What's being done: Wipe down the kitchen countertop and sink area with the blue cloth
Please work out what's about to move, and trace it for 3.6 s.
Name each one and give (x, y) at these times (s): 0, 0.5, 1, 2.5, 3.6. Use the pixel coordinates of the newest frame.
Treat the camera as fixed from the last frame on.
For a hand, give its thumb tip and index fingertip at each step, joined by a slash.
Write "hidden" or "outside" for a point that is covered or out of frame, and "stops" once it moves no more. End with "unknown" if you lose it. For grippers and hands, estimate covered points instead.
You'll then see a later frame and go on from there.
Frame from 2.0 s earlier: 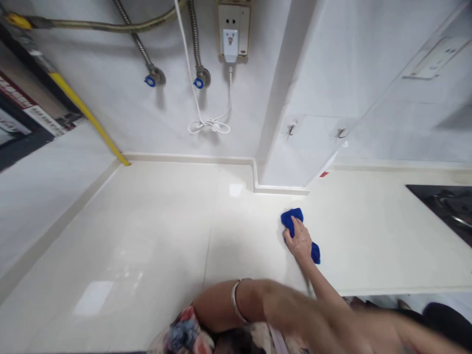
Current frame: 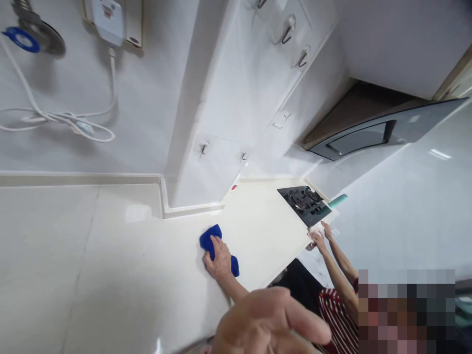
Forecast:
blue cloth: hidden (218, 245) (219, 246) (160, 203) (214, 228)

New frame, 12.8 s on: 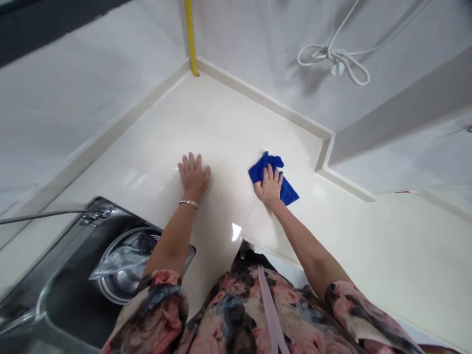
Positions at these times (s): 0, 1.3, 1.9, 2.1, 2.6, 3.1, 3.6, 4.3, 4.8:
blue cloth: (271, 176) (282, 165) (294, 133) (294, 133) (298, 137) (267, 193) (342, 222) (289, 152) (291, 131)
left hand: (207, 168)/(198, 155) (206, 164)/(196, 151) (204, 162)/(194, 152) (203, 162)/(193, 152) (205, 161)/(195, 152) (205, 161)/(195, 151) (205, 161)/(196, 151) (202, 161)/(194, 152) (201, 160)/(191, 151)
right hand: (257, 182)/(263, 168) (284, 175)/(279, 162) (296, 136)/(294, 130) (296, 132)/(294, 127) (296, 145)/(298, 137) (270, 211)/(267, 196) (339, 230)/(340, 217) (288, 161)/(286, 149) (288, 134)/(288, 124)

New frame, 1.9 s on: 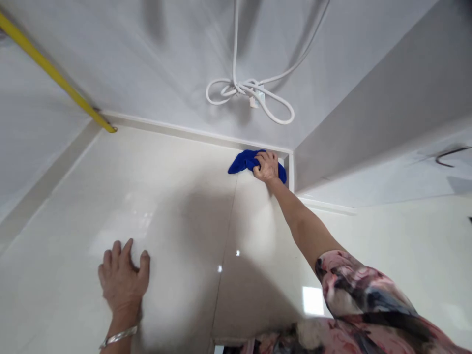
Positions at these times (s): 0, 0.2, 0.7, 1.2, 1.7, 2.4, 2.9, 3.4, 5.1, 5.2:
blue cloth: (254, 163) (254, 162) (259, 168) (240, 255) (338, 255) (254, 189) (249, 163) (261, 166) (125, 256) (106, 288)
right hand: (257, 166)/(253, 159) (255, 162)/(253, 156) (260, 178)/(260, 166) (250, 280)/(241, 259) (337, 268)/(334, 248) (255, 202)/(250, 186) (247, 168)/(244, 156) (262, 179)/(261, 165) (114, 286)/(110, 263) (106, 317)/(93, 298)

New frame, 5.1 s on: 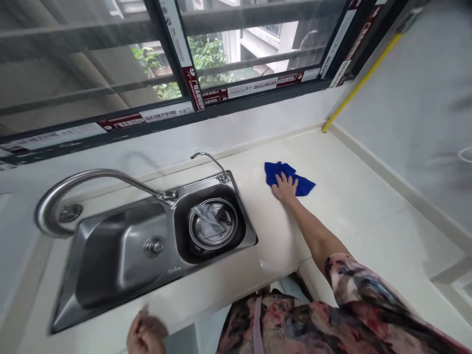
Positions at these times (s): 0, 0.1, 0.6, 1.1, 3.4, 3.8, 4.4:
blue cloth: (287, 178) (273, 181) (284, 247) (367, 246) outside (91, 351) (229, 273)
right hand: (274, 184)/(276, 175) (264, 190)/(264, 180) (289, 267)/(276, 253) (352, 249)/(357, 237) outside outside (236, 292)/(225, 281)

